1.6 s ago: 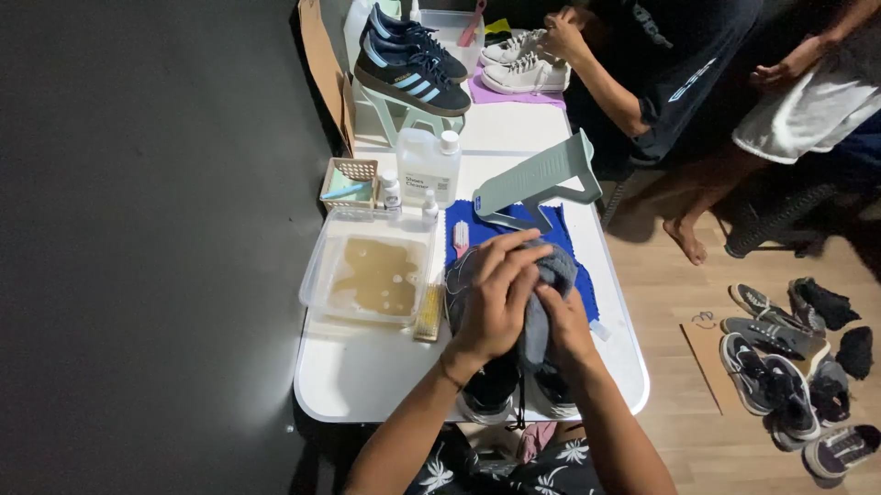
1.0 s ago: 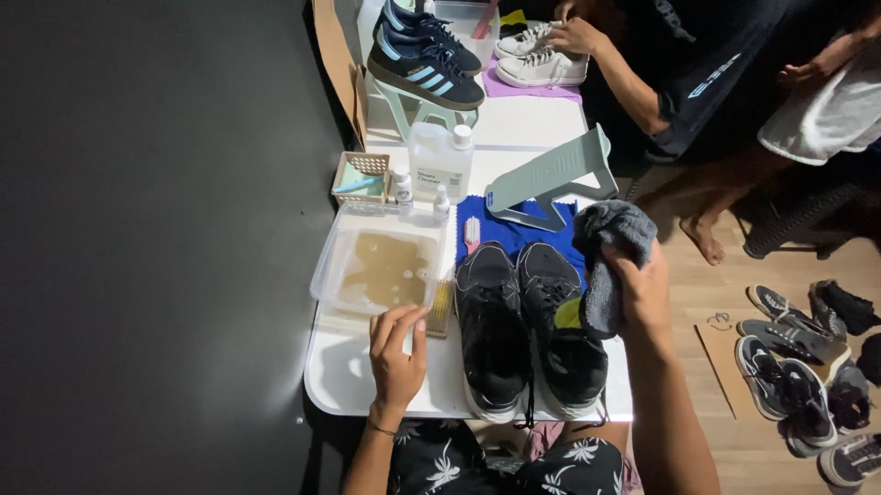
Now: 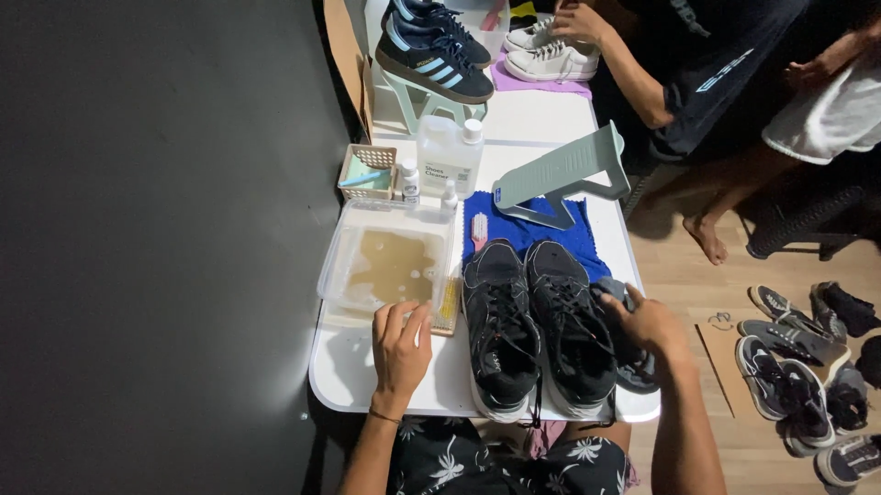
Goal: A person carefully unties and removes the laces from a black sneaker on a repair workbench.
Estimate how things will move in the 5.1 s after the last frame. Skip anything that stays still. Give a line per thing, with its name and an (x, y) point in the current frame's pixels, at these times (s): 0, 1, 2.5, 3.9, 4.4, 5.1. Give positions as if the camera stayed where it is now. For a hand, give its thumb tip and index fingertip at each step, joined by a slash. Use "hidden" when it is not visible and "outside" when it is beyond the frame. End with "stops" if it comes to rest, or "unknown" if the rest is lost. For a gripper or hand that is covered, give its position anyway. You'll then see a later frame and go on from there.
grey cleaning cloth: (626, 337) (622, 315) (622, 315) (676, 345) (734, 332) (685, 322)
black sneaker with white sole: (569, 327) (569, 327) (569, 327) (574, 315) (609, 291) (607, 276)
left hand: (428, 315)/(429, 308) (426, 327)/(423, 312) (421, 312)/(422, 302) (616, 387)/(611, 362) (591, 366)/(584, 343) (600, 380)/(622, 372)
right hand: (595, 301)/(621, 291) (446, 188)/(446, 180) (428, 193)/(439, 176) (684, 327)/(678, 311) (698, 327)/(729, 292) (657, 303)/(660, 276)

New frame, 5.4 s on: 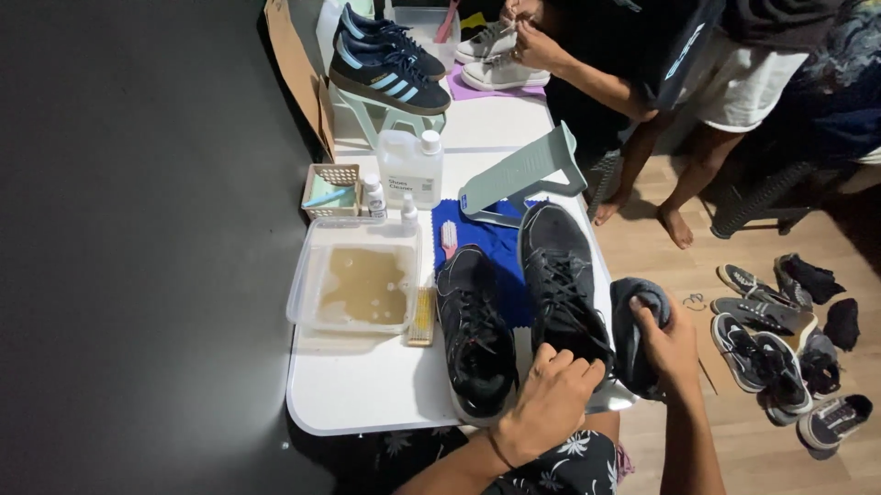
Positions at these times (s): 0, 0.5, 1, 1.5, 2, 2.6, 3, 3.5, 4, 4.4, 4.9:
grey cleaning cloth: (637, 330) (603, 346) (594, 340) (633, 349) stops
black sneaker with white sole: (564, 296) (539, 313) (536, 314) (534, 315) (538, 337) (541, 331) stops
left hand: (568, 389)/(594, 376) (562, 389)/(571, 389) (569, 387)/(563, 387) (577, 393)/(572, 363) (541, 323)/(542, 317) (434, 438)/(440, 384) (512, 303)/(521, 293) (521, 312)/(527, 310) (515, 295)/(522, 284) (519, 301)/(523, 299) (539, 315)/(539, 311)
right hand: (636, 301)/(634, 296) (592, 311)/(598, 308) (589, 310)/(603, 289) (558, 343)/(561, 316) (565, 334)/(554, 303) (561, 316)/(551, 303) (551, 307)/(549, 305) (542, 313)/(534, 297) (554, 305)/(552, 293) (536, 322)/(538, 307) (551, 325)/(552, 316)

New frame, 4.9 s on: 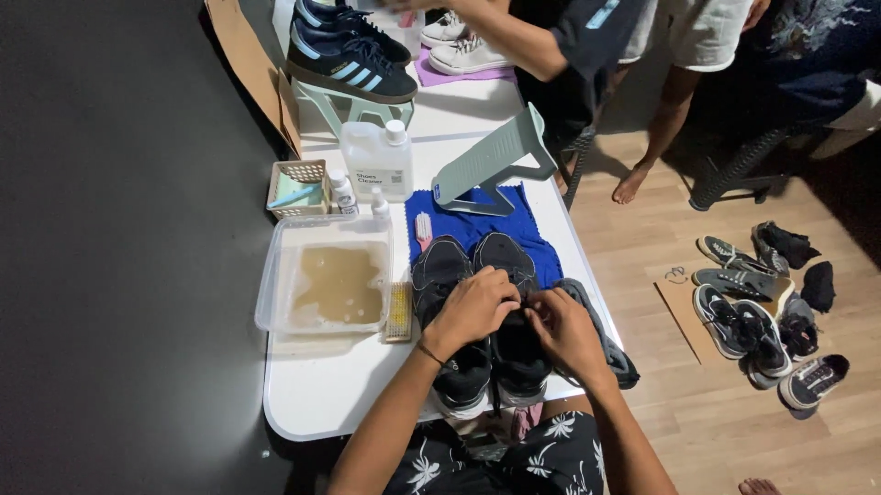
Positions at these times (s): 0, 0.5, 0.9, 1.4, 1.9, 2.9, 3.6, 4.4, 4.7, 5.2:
left hand: (515, 305)/(514, 300) (504, 283)/(512, 272) (521, 306)/(519, 300) (473, 271)/(473, 274) (534, 314)/(533, 304) (513, 279)/(515, 283) (420, 214)/(422, 211) (496, 274)/(501, 262) (507, 293)/(508, 292) (504, 289)/(500, 291)
right hand: (527, 314)/(528, 305) (535, 310)/(533, 305) (533, 308)/(531, 305) (534, 310)/(532, 306) (535, 312)/(532, 306) (532, 307)/(529, 302) (538, 311)/(535, 306) (528, 289)/(519, 283) (521, 296)/(517, 295) (519, 290)/(517, 286)

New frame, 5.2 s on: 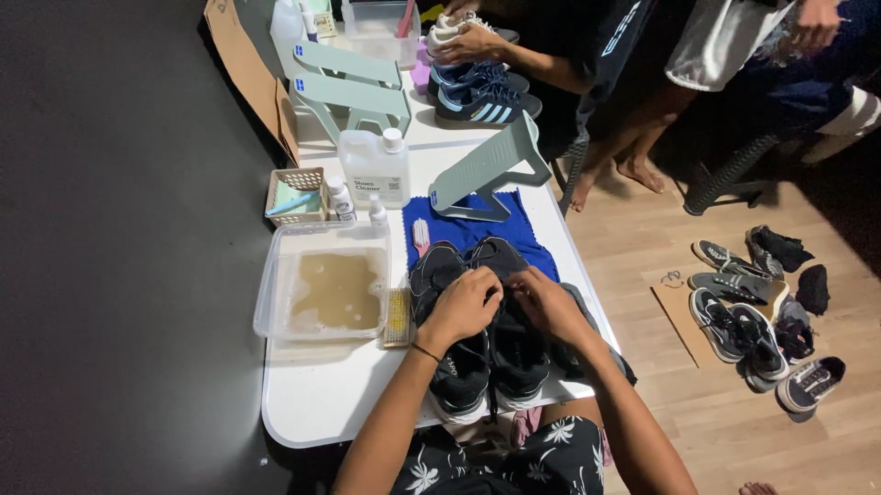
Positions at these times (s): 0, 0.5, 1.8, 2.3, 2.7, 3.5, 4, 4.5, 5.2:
right hand: (515, 294)/(513, 290) (526, 291)/(529, 287) (520, 290)/(520, 293) (511, 290)/(515, 290) (511, 290)/(514, 295) (528, 288)/(520, 274) (534, 278)/(529, 290) (515, 295)/(512, 275) (539, 291)/(532, 304)

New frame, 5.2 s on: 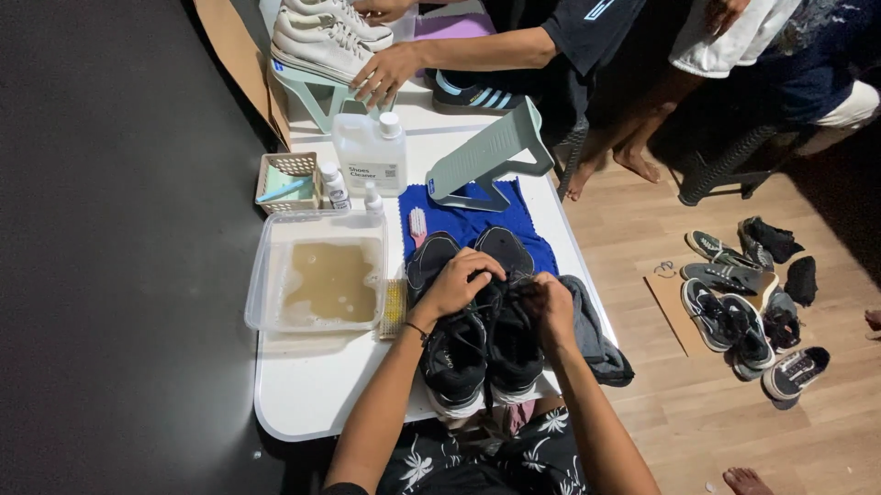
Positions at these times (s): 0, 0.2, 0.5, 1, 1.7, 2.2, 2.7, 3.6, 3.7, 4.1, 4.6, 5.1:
left hand: (490, 273)/(504, 278) (489, 274)/(504, 277) (482, 261)/(497, 268) (497, 271)/(494, 282) (495, 273)/(495, 269) (497, 274)/(495, 272) (503, 293)/(499, 292) (499, 284)/(494, 287) stops
right hand: (539, 283)/(532, 296) (530, 269)/(538, 288) (521, 291)/(520, 281) (527, 269)/(521, 280) (511, 297)/(516, 297) (528, 278)/(521, 297) (550, 291)/(547, 307) (541, 281)/(534, 286) (554, 283)/(543, 285) (521, 271)/(522, 270) (510, 284)/(515, 290) (582, 271)/(580, 302)

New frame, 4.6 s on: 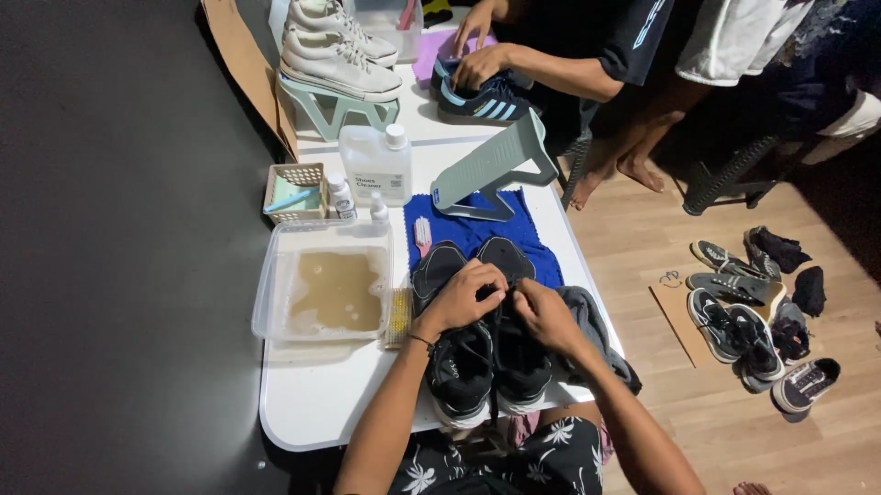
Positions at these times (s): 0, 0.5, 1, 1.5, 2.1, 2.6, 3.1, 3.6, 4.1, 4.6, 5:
left hand: (506, 295)/(499, 298) (504, 294)/(495, 299) (481, 274)/(486, 269) (484, 277)/(491, 273) (492, 285)/(497, 278) (511, 296)/(509, 294) (505, 299)/(499, 297) (497, 297)/(494, 293) (504, 278)/(512, 268) (513, 293)/(515, 288) (490, 251)/(496, 245)
right hand: (515, 294)/(519, 300) (587, 281)/(585, 311) (544, 292)/(548, 289) (506, 295)/(498, 287) (523, 291)/(523, 285) (517, 300)/(520, 291) (509, 307)/(518, 290) (499, 309)/(520, 291) (520, 298)/(525, 294) (518, 299)/(524, 295) (525, 298)/(527, 295)

